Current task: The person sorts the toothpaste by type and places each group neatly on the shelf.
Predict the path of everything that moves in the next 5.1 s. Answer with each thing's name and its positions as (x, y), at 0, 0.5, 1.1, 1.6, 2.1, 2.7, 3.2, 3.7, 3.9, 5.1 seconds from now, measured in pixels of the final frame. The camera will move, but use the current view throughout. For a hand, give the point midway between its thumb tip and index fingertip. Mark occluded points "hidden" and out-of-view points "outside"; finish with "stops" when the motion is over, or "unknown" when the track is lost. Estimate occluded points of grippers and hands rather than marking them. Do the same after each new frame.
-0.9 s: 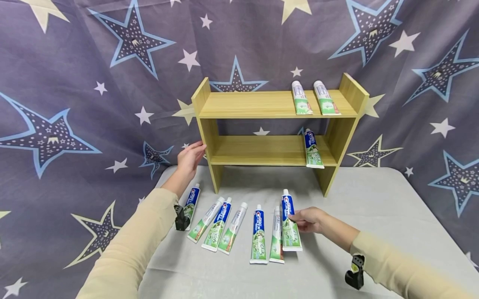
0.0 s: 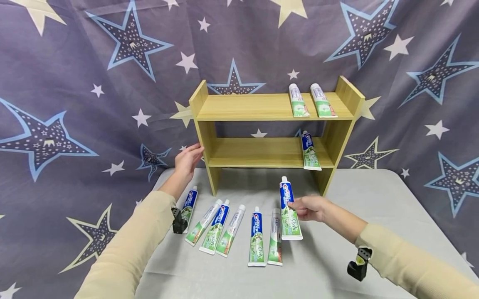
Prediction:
blue and green toothpaste tube: (289, 210) (291, 200) (286, 188) (284, 173) (284, 161) (286, 154) stops
right hand: (282, 204) (285, 195) (279, 183) (280, 168) (281, 156) (282, 152) (285, 149) (290, 149) (291, 153) (276, 223)

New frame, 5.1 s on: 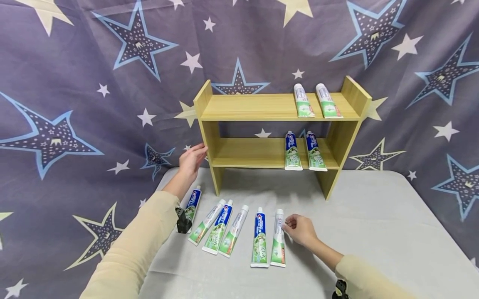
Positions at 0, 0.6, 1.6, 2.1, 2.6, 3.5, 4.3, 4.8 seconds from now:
white and green toothpaste tube: (278, 238) (277, 237) (281, 234) (290, 227) (298, 219) (311, 193) (313, 173) (307, 156)
right hand: (280, 224) (273, 229) (275, 227) (282, 219) (287, 211) (301, 185) (302, 164) (295, 147)

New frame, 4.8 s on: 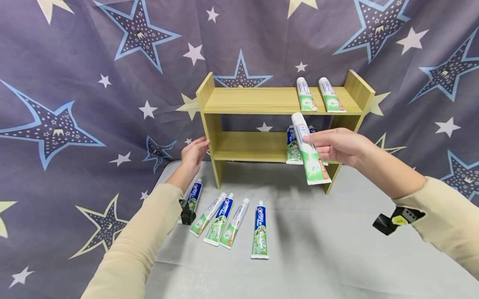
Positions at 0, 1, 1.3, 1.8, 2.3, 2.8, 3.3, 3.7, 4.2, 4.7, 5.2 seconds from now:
white and green toothpaste tube: (309, 150) (291, 99) (286, 89) (283, 91) stops
left hand: (203, 139) (203, 139) (204, 139) (204, 139) (204, 139) (204, 139) (203, 139) (205, 140) (204, 142) (210, 147) (223, 159)
right hand: (297, 141) (288, 89) (286, 80) (285, 83) (280, 89) (281, 87) (289, 90) (307, 96) (330, 113) (350, 131) (349, 139)

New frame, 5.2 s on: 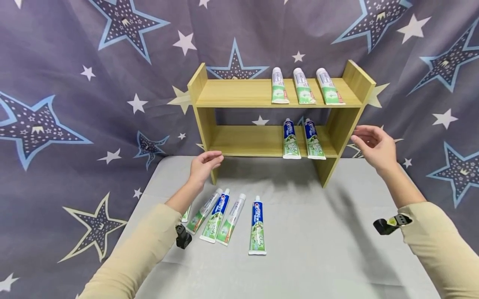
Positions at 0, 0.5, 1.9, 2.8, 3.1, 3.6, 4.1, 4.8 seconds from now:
blue and green toothpaste tube: (257, 227) (257, 227) (257, 227) (263, 227) (263, 227) (263, 226) (264, 224) (262, 213)
left hand: (218, 155) (229, 172) (250, 212) (257, 217) (259, 218) (260, 217) (263, 213) (261, 202)

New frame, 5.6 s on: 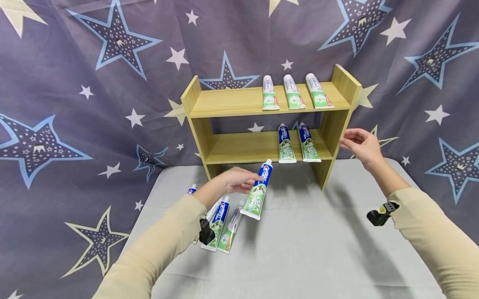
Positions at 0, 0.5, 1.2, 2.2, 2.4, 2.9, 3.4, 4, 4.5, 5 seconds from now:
blue and green toothpaste tube: (258, 191) (262, 159) (266, 142) stops
left hand: (256, 179) (258, 150) (262, 134) (253, 141) (247, 146) (233, 167) (228, 203) (232, 217) (235, 220) (236, 218)

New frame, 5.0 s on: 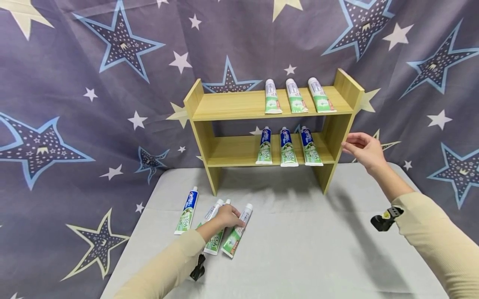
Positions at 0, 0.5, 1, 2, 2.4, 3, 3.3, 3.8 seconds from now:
white and green toothpaste tube: (238, 231) (243, 218) (244, 208) (240, 183) (239, 173) (235, 159) (235, 147) (243, 112)
left hand: (238, 222) (241, 210) (243, 198) (239, 173) (237, 162) (235, 148) (237, 136) (244, 103)

